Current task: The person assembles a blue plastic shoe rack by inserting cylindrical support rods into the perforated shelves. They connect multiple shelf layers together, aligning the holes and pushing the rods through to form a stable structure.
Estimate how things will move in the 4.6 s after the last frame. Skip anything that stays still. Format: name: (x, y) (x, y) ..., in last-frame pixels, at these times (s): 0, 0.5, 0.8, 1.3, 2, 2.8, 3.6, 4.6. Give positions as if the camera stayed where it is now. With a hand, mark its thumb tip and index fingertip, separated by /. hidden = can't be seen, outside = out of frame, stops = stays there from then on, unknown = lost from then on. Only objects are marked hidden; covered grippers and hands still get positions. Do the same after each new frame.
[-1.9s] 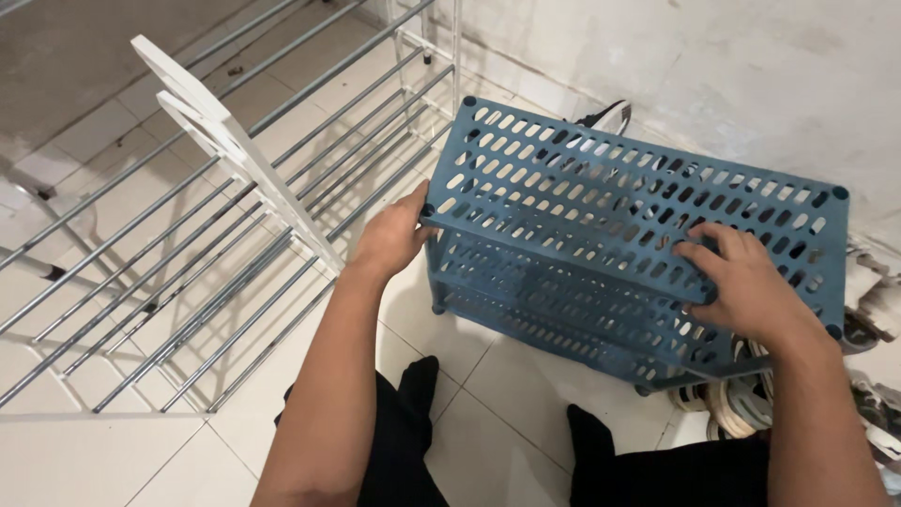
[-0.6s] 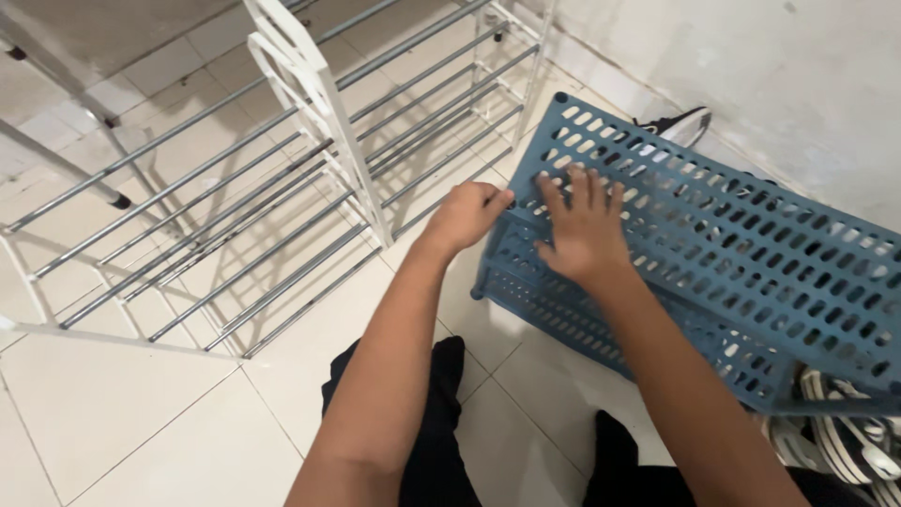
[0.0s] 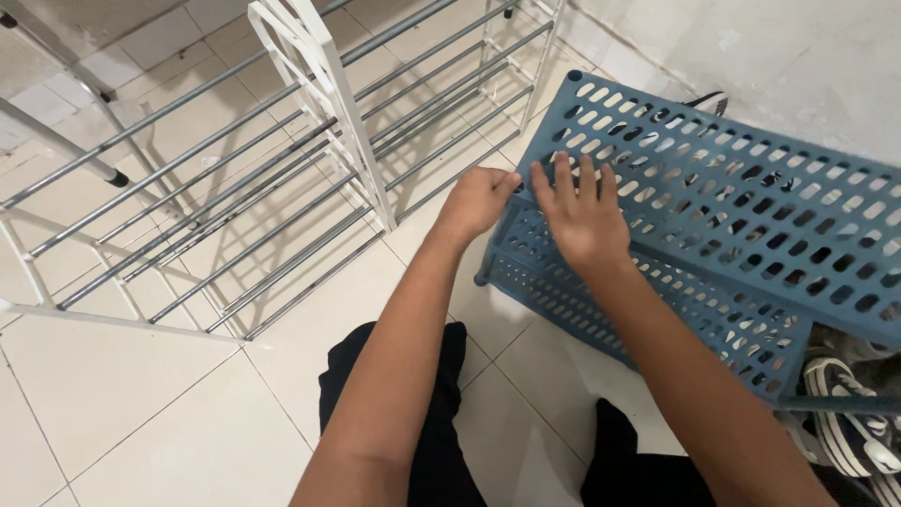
blue plastic shoe rack: (704, 232) (716, 250) (711, 234) (688, 216) (688, 215) (693, 214) (677, 212) (673, 237)
left hand: (519, 176)/(513, 192) (518, 178)/(515, 182) (519, 175)/(509, 144) (798, 340)/(850, 314) outside outside (878, 323)/(900, 246) (512, 267)/(451, 272)
right hand: (555, 197)/(539, 162) (563, 240)/(552, 182) (786, 315)/(877, 272) (854, 358)/outside (879, 362)/(896, 355) outside/(900, 320) outside/(883, 329) (853, 280)/outside

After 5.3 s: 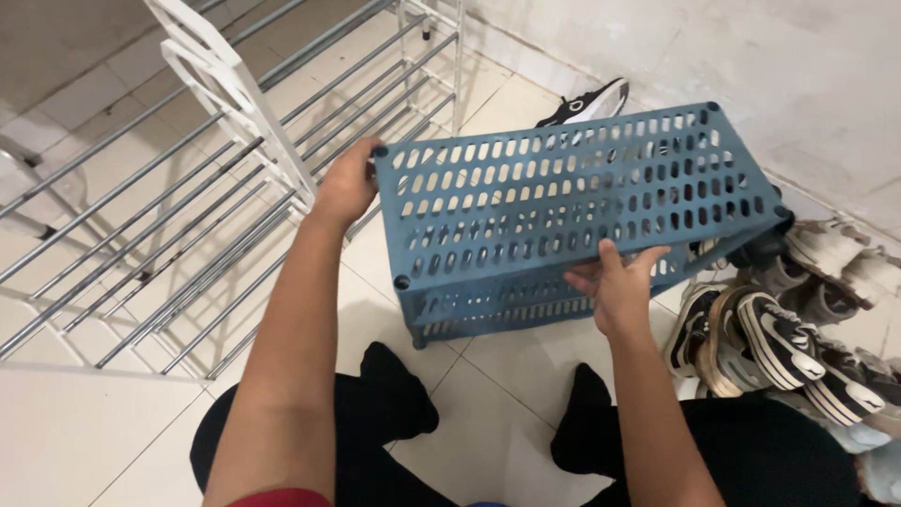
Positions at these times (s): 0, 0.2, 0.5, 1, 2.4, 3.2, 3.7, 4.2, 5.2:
blue plastic shoe rack: (570, 211) (560, 214) (534, 197) (521, 195) (578, 191) (572, 197) (581, 215) (570, 228) (570, 232)
left hand: (379, 179)/(382, 145) (370, 198)/(369, 171) (359, 232)/(347, 204) (382, 275)/(361, 253) (534, 326)/(524, 312) (525, 343)/(526, 304) (465, 217)/(442, 161) (421, 184)/(399, 143) (419, 193)/(406, 182)
right hand: (608, 242)/(664, 240) (607, 239)/(647, 220) (603, 198)/(627, 172) (513, 254)/(561, 206) (547, 282)/(566, 248) (516, 309)/(553, 263) (645, 360)/(630, 308) (648, 318)/(676, 286) (443, 219)/(429, 183)

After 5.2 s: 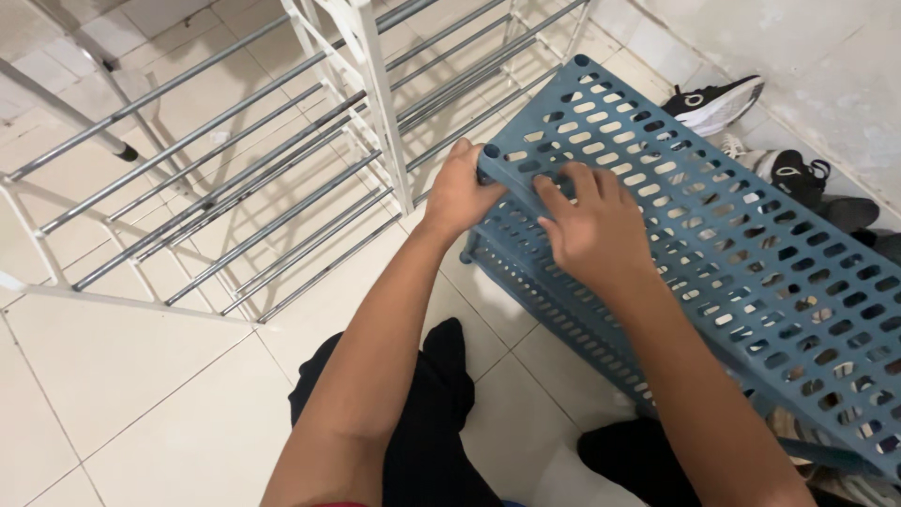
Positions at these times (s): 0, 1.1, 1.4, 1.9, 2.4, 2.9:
blue plastic shoe rack: (697, 268) (687, 249) (686, 251) (671, 231) (662, 220) (684, 245)
left hand: (509, 182)/(496, 165) (500, 190)/(483, 163) (495, 197)/(491, 146) (494, 200)/(442, 113) (480, 204)/(457, 98) (478, 203)/(460, 98)
right hand: (542, 223)/(538, 179) (549, 234)/(544, 189) (518, 190)/(537, 143) (472, 124)/(487, 141) (470, 152)/(480, 156) (506, 115)/(505, 107)

